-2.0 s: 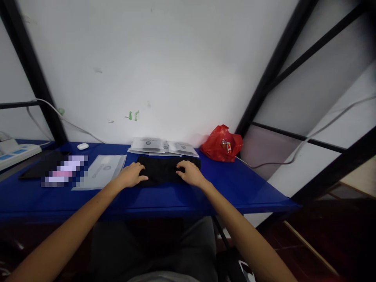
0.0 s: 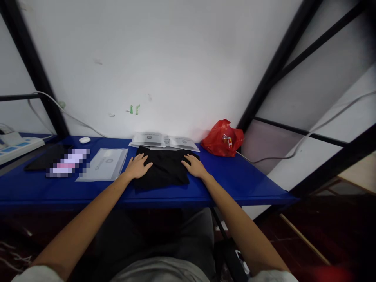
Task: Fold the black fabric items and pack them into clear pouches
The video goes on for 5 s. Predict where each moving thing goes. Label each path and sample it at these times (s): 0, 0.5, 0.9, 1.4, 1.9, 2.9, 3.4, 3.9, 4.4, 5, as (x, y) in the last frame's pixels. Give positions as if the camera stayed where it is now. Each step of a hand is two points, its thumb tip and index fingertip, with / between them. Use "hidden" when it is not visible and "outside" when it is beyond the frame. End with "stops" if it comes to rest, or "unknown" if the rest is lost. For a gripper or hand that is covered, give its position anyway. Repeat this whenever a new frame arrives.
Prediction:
black fabric garment: (162, 168) (162, 169) (164, 166) (165, 168) (162, 167) (162, 170) (161, 168) (163, 169) (164, 172) (150, 168)
left hand: (152, 162)/(147, 156) (151, 162)/(147, 157) (154, 172)/(153, 172) (138, 183)/(141, 184) (139, 162)/(141, 162) (136, 176)/(137, 179) (140, 157)/(142, 153) (144, 169)/(143, 164) (144, 179)/(138, 181) (129, 153)/(124, 155)
right hand: (182, 161)/(184, 156) (183, 161)/(184, 157) (177, 172)/(178, 172) (186, 183)/(182, 183) (182, 165)/(183, 168) (186, 179)/(182, 179) (177, 158)/(176, 155) (180, 166)/(180, 159) (188, 162)/(187, 158) (186, 164)/(184, 162)

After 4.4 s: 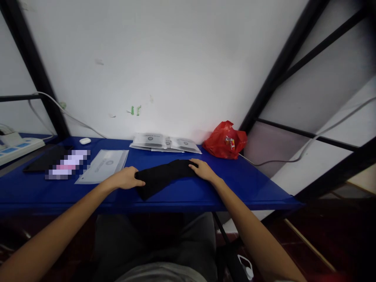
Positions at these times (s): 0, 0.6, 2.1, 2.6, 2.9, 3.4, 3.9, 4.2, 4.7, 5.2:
black fabric garment: (164, 175) (151, 170) (158, 169) (155, 167) (161, 170) (166, 169) (170, 168) (169, 170) (166, 171) (157, 172)
frosted pouch with logo: (105, 166) (105, 166) (105, 166) (105, 166) (105, 166) (105, 166) (105, 166) (105, 166) (105, 166) (96, 166)
left hand: (145, 183)/(138, 184) (130, 155)/(124, 157) (148, 167)/(144, 168) (138, 158)/(137, 153) (153, 160)/(154, 155) (162, 167)/(163, 163) (169, 175)/(173, 174) (165, 164)/(168, 162) (160, 171)/(162, 166) (129, 163)/(128, 161)
right hand: (189, 165)/(188, 160) (188, 166)/(186, 164) (157, 170)/(153, 169) (182, 169)/(180, 166) (183, 171)/(182, 167) (181, 170)/(177, 169) (178, 177)/(174, 175) (184, 169)/(179, 164) (173, 175)/(169, 171) (158, 171)/(155, 163)

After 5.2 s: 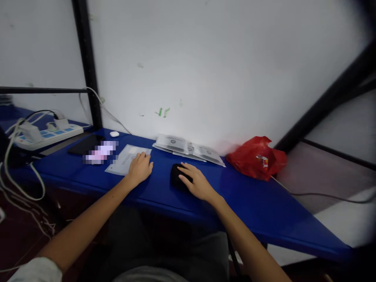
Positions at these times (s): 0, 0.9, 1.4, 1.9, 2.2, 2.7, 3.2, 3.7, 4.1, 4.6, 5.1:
black fabric garment: (179, 177) (212, 180) (233, 189) (233, 189) (225, 187) (216, 186) (212, 184) (210, 182) (200, 183) (187, 184) (186, 180)
frosted pouch with logo: (128, 161) (174, 173) (195, 171) (186, 171) (179, 168) (177, 169) (177, 169) (178, 167) (178, 167) (186, 170) (189, 174)
left hand: (152, 162)/(151, 160) (170, 180)/(175, 182) (184, 168)/(187, 171) (167, 170)/(172, 169) (163, 170)/(168, 168) (162, 170)/(167, 170) (162, 171)/(166, 170) (164, 169)/(168, 169) (166, 168)/(169, 168) (179, 172)/(180, 174) (182, 177)/(186, 177)
right hand: (180, 176)/(177, 167) (213, 179)/(213, 174) (194, 186)/(185, 178) (197, 183)/(191, 180) (222, 183)/(223, 187) (223, 202)/(211, 181) (215, 192)/(210, 181) (220, 192)/(206, 177) (213, 200)/(197, 175) (198, 196)/(183, 175) (185, 177)/(179, 168)

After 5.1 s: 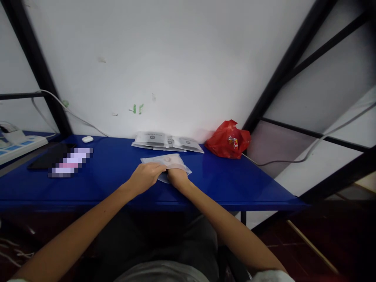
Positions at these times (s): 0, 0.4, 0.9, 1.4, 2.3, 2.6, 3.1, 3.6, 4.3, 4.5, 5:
frosted pouch with logo: (166, 166) (166, 167) (165, 167) (165, 167) (157, 166) (157, 164) (157, 164) (158, 168) (159, 164) stops
left hand: (161, 170)/(166, 169) (154, 170)/(161, 165) (153, 182)/(158, 175) (147, 178)/(148, 181) (149, 166)/(151, 169) (153, 167)/(157, 170) (146, 163)/(149, 168) (153, 170)/(154, 173) (142, 164)/(145, 168) (143, 165)/(145, 165) (135, 170)/(136, 164)
right hand: (167, 169)/(160, 162) (165, 180)/(159, 169) (171, 187)/(167, 177) (171, 187)/(167, 178) (160, 170)/(159, 172) (159, 171)/(156, 168) (167, 172)/(163, 172) (166, 173)/(162, 172) (179, 169)/(176, 171) (180, 170)/(178, 169) (181, 173)/(180, 168)

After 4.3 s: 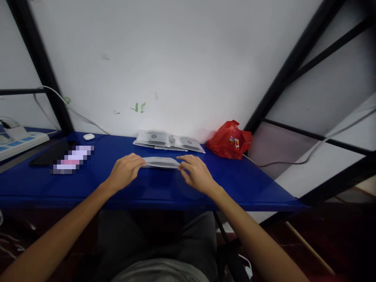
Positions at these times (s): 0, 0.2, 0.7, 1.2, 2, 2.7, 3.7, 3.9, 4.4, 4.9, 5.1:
frosted pouch with logo: (161, 163) (161, 160) (159, 163) (162, 162) (125, 169) (114, 150) (120, 142) stops
left hand: (144, 163)/(147, 166) (145, 164)/(147, 164) (137, 168)/(138, 162) (168, 164)/(174, 162) (140, 163)/(138, 156) (127, 147)/(123, 144) (137, 140)/(137, 136) (150, 152)/(150, 147) (149, 162)/(149, 159) stops
right hand: (180, 169)/(177, 170) (181, 169)/(179, 168) (183, 172)/(181, 168) (185, 171)/(182, 168) (185, 172)/(182, 169) (185, 174)/(184, 169) (184, 174)/(183, 167) (179, 172)/(179, 165) (176, 168)/(176, 162) (192, 149)/(190, 146) (193, 149)/(191, 148)

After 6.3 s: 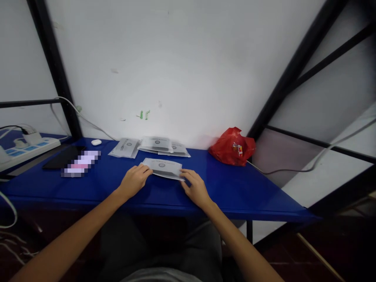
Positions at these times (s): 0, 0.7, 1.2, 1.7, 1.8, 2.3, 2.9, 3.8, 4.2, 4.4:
frosted pouch with logo: (163, 168) (156, 167) (157, 167) (161, 171) (161, 172) (164, 175) (166, 181) (152, 176) (124, 178) (120, 175)
black fabric garment: hidden hidden hidden hidden hidden hidden (167, 175) (179, 172) stops
left hand: (146, 173)/(152, 175) (168, 182)/(169, 181) (156, 175)/(158, 177) (152, 188)/(152, 188) (160, 186)/(161, 183) (161, 174)/(159, 168) (158, 167)/(154, 159) (130, 157)/(132, 159) (138, 160)/(138, 156) (144, 174)/(143, 171)
right hand: (181, 180)/(177, 177) (174, 181)/(171, 182) (177, 179)/(173, 181) (188, 169)/(185, 166) (188, 171)/(186, 168) (178, 175)/(175, 172) (173, 177)/(173, 172) (189, 175)/(190, 178) (193, 174)/(193, 177) (194, 172)/(192, 173)

